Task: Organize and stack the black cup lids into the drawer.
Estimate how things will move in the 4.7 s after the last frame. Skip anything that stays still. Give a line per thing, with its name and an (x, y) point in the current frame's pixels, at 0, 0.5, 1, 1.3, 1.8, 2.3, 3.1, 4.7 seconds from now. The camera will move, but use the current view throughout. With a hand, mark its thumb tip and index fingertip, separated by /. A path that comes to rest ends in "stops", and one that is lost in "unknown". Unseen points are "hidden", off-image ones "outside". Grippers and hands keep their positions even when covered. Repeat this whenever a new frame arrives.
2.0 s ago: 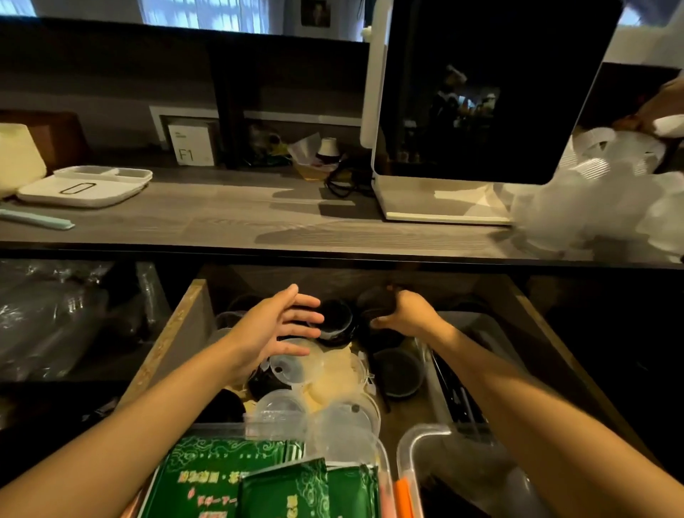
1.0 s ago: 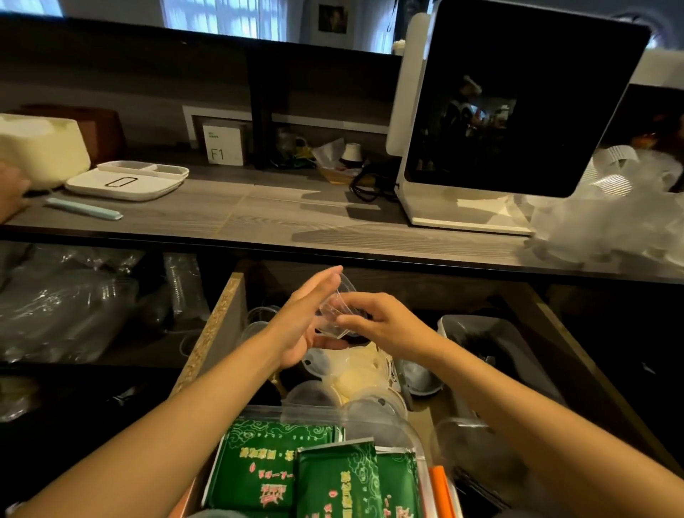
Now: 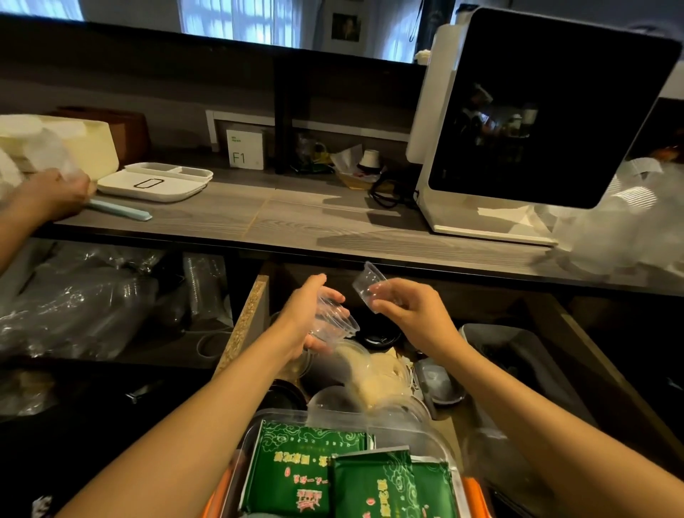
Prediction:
small clear plastic cup: (332, 321) (346, 320) (413, 325) (456, 314) (454, 312) (454, 314) (430, 324) (261, 311)
small clear plastic cup: (371, 285) (354, 316) (422, 323) (462, 311) (460, 310) (459, 311) hidden hidden
small clear plastic cup: hidden hidden hidden hidden hidden (501, 324) (439, 322) hidden
small clear plastic cup: (285, 320) (285, 320) (285, 320) (285, 320) (285, 320) (285, 320) (285, 320) (331, 290)
left hand: (322, 277)/(344, 303) (350, 275)/(372, 309) (414, 278)/(426, 301) (463, 279)/(460, 284) (466, 284)/(453, 287) (469, 289)/(452, 284) (447, 290)/(445, 276) (244, 283)/(262, 277)
right hand: (374, 301)/(369, 290) (356, 303)/(341, 310) (471, 290)/(458, 291) (526, 314)/(528, 309) (508, 320)/(502, 320) (512, 306)/(506, 299) (458, 300)/(438, 298) (347, 285)/(341, 276)

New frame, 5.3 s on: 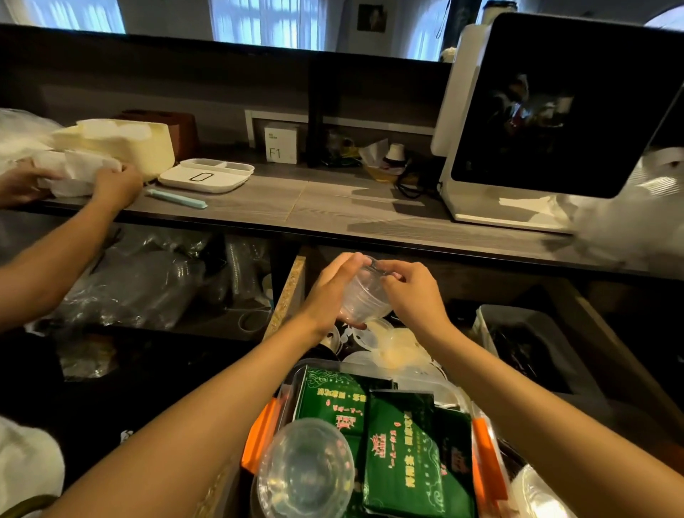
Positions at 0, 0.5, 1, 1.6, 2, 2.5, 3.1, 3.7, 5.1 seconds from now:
small clear plastic cup: (363, 295) (378, 303) (380, 307) (399, 317) (404, 316) (407, 297) (345, 268) (342, 270) (398, 302)
small clear plastic cup: hidden hidden (433, 357) (422, 289) (409, 306) hidden hidden hidden hidden
left hand: (362, 256)/(371, 267) (374, 274)/(383, 275) (373, 279)/(387, 277) (414, 307)/(409, 275) (419, 317)/(417, 269) (402, 284)/(409, 258) (329, 253)/(337, 247) (324, 252)/(330, 248) (387, 263)/(403, 268)
right hand: (387, 270)/(373, 260) (411, 317)/(407, 319) (424, 348)/(415, 344) (425, 302)/(419, 281) (419, 319)/(407, 302) (431, 279)/(407, 283) (382, 322)/(379, 323) (357, 356)/(353, 355) (426, 272)/(398, 280)

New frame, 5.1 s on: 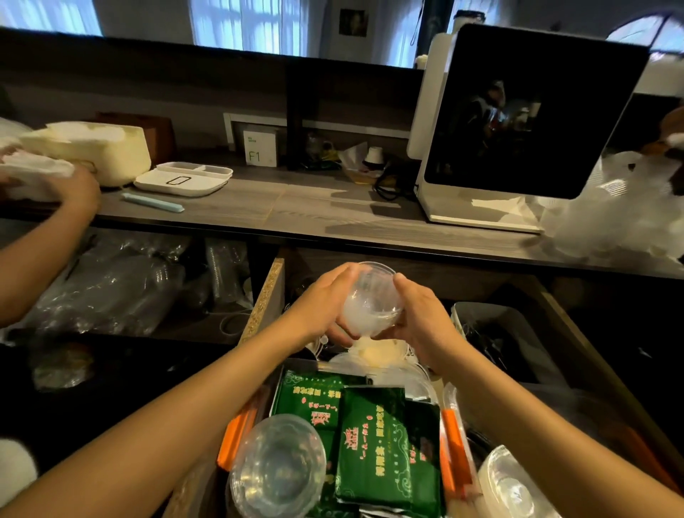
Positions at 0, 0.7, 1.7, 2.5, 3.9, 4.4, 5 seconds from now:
small clear plastic cup: (370, 300) (284, 415) (410, 375) (629, 472) hidden hidden hidden
clear plastic bowl: (278, 467) (281, 463) (400, 373) (593, 470) hidden hidden hidden
translucent cup lid with tab: (347, 329) (347, 329) (347, 329) (347, 329) (347, 329) (346, 327) (301, 274)
left hand: (358, 262)/(375, 267) (260, 374)/(293, 384) (411, 338)/(409, 342) (622, 425)/(607, 461) (328, 262)/(338, 279) (312, 270)/(321, 279) (299, 257)/(313, 259)
right hand: (396, 271)/(370, 279) (314, 389)/(314, 436) (442, 313)/(393, 341) (643, 425)/(636, 447) (352, 328)/(361, 318) (357, 320)/(352, 314) (323, 268)/(315, 282)

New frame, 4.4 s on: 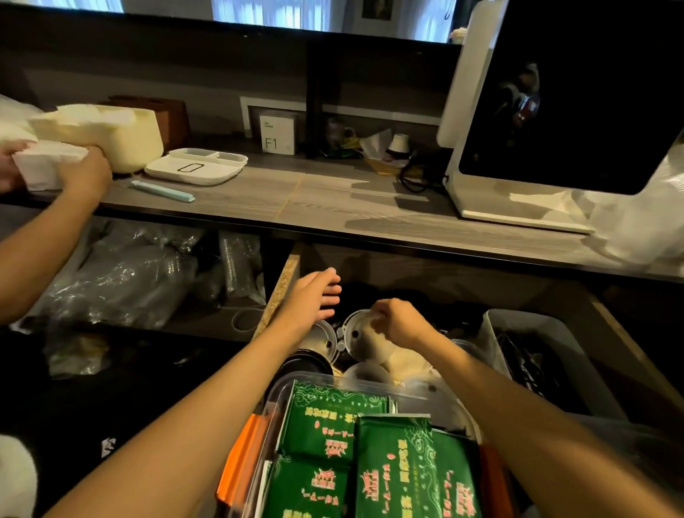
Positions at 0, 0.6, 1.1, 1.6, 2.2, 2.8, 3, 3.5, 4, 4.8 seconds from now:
translucent cup lid with tab: (366, 334) (321, 277) (294, 272) (309, 277) (363, 329) (348, 326) (344, 330) (342, 326) (359, 348) (314, 302)
translucent cup lid with tab: (318, 341) (318, 341) (312, 339) (392, 288) (384, 332) (354, 327) (349, 330) (346, 329) (362, 348) (316, 304)
left hand: (330, 271)/(340, 280) (317, 257)/(333, 260) (266, 243)/(297, 236) (288, 245)/(321, 252) (359, 275)/(397, 302) (348, 307)/(364, 306) (345, 297)/(367, 295) (332, 287)/(365, 294) (364, 313)/(394, 323) (307, 280)/(318, 263)
right hand: (378, 326)/(373, 318) (343, 269)/(333, 284) (325, 335)/(333, 335) (409, 282)/(403, 280) (397, 287)/(393, 286) (379, 312)/(373, 303) (374, 317)/(369, 300) (370, 315)/(364, 305) (381, 316)/(378, 305) (380, 360)/(379, 365)

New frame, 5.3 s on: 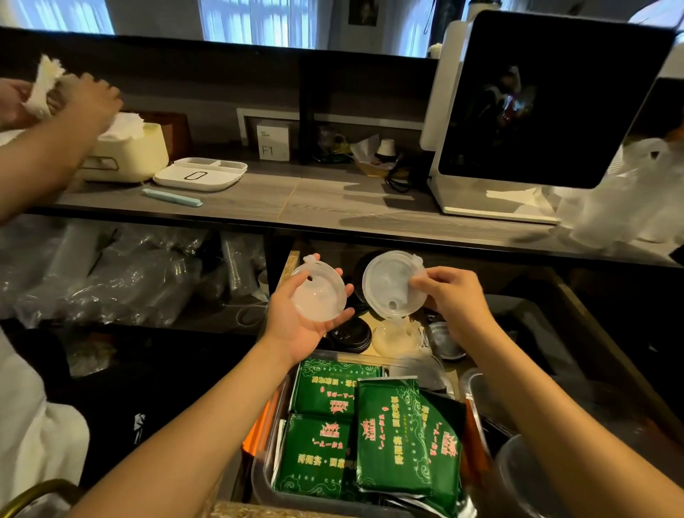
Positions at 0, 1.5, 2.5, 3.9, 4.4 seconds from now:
translucent cup lid with tab: (317, 292) (353, 318) (331, 292) (348, 307) (347, 306)
translucent cup lid with tab: (394, 284) (370, 314) (348, 295) (370, 307) (377, 306)
left hand: (314, 272)/(325, 261) (367, 307)/(369, 287) (327, 297)/(332, 277) (360, 294)/(360, 285) (344, 275)/(365, 288)
right hand: (410, 279)/(408, 279) (380, 290)/(379, 285) (392, 280)/(381, 294) (393, 296)/(385, 291) (398, 289)/(394, 280)

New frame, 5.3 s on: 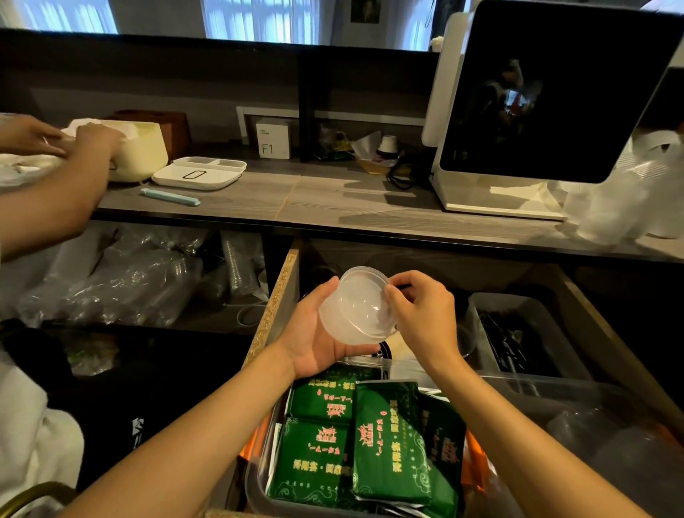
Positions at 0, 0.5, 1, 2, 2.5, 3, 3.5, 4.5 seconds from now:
translucent cup lid with tab: (347, 315) (348, 316) (351, 310) (353, 317) (361, 328) (359, 320) (355, 312) (361, 308)
translucent cup lid with tab: (367, 303) (393, 313) (365, 309) (368, 301) (380, 307) (363, 316) (359, 310) (364, 306)
left hand: (342, 282)/(375, 296) (348, 277)/(380, 297) (356, 310)/(371, 295) (341, 279)/(380, 296) (366, 297)/(391, 299) (357, 287)/(389, 302) (355, 310)/(380, 298) (361, 300)/(365, 283)
right hand: (390, 283)/(385, 281) (387, 274)/(378, 268) (382, 276)/(396, 255) (398, 274)/(393, 267) (404, 281)/(399, 272) (376, 289)/(365, 276) (379, 286)/(379, 273) (382, 283)/(380, 284)

